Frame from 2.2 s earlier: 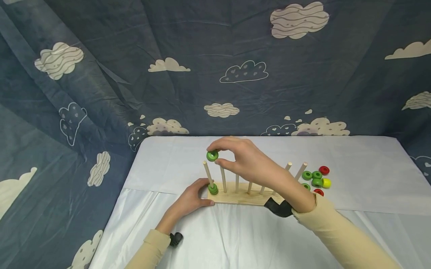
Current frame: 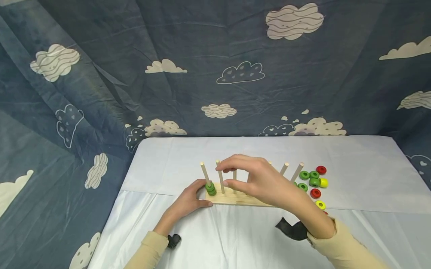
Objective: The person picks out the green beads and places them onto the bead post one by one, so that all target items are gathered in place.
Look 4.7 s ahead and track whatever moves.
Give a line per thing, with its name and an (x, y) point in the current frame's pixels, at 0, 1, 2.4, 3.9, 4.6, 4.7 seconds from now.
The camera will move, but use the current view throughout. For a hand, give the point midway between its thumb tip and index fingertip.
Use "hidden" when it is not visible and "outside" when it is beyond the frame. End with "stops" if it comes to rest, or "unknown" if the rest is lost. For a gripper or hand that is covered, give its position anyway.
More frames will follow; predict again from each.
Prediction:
green wooden bead: (294, 185) (294, 185) (294, 185) (303, 181) (315, 174) (316, 173)
right hand: (227, 178) (261, 201) (302, 183) (306, 181) (318, 174) (318, 172)

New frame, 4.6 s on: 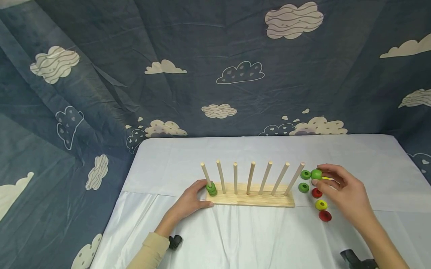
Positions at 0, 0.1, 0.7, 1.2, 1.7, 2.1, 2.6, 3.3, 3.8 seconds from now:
green wooden bead: (317, 174) (317, 172) (319, 159) (311, 152) (291, 149) (274, 147) (256, 149) (233, 154) (218, 154)
right hand: (319, 173) (319, 172) (322, 159) (315, 153) (296, 153) (281, 152) (262, 154) (240, 157) (225, 156)

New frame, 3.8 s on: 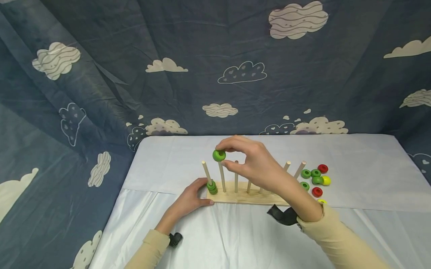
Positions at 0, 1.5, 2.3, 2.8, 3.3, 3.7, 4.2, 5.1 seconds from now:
green wooden bead: (219, 155) (204, 164) (211, 183) stops
right hand: (225, 157) (210, 169) (216, 182) (229, 198) (248, 205) (264, 206) (288, 205) (309, 191)

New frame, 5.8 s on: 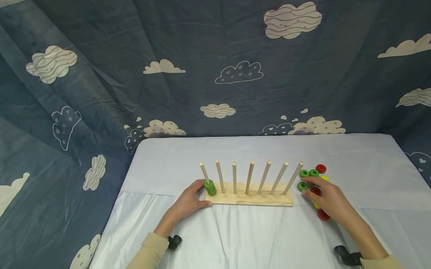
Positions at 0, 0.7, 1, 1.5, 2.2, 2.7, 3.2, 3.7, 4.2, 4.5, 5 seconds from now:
green wooden bead: (302, 186) (303, 186) (305, 184) (310, 182) (320, 171) (320, 156) (308, 145) (285, 142) (266, 142) (252, 147) (231, 151)
right hand: (306, 186) (305, 187) (308, 184) (313, 182) (321, 170) (323, 156) (312, 147) (290, 146) (272, 148) (258, 152) (237, 155)

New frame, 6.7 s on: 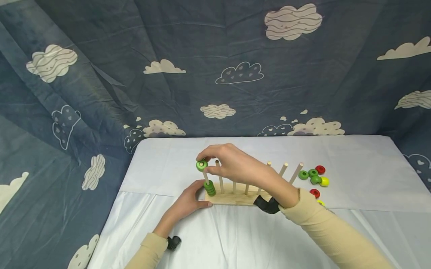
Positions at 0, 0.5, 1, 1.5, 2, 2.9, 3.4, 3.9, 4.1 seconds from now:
green wooden bead: (201, 165) (208, 182) stops
right hand: (208, 167) (212, 163) (221, 174) (233, 193) (250, 203) (294, 202) (317, 191) (324, 181) (323, 179)

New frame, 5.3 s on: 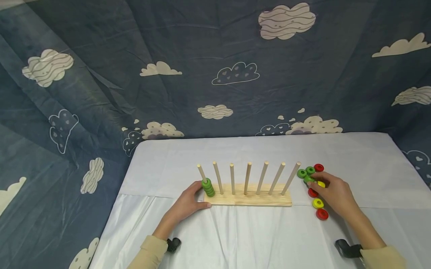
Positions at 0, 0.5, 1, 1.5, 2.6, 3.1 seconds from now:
green wooden bead: (309, 180) (307, 178) (315, 177) (315, 173) (304, 148) (286, 146)
right hand: (314, 180) (312, 179) (320, 178) (318, 172) (309, 149) (291, 150)

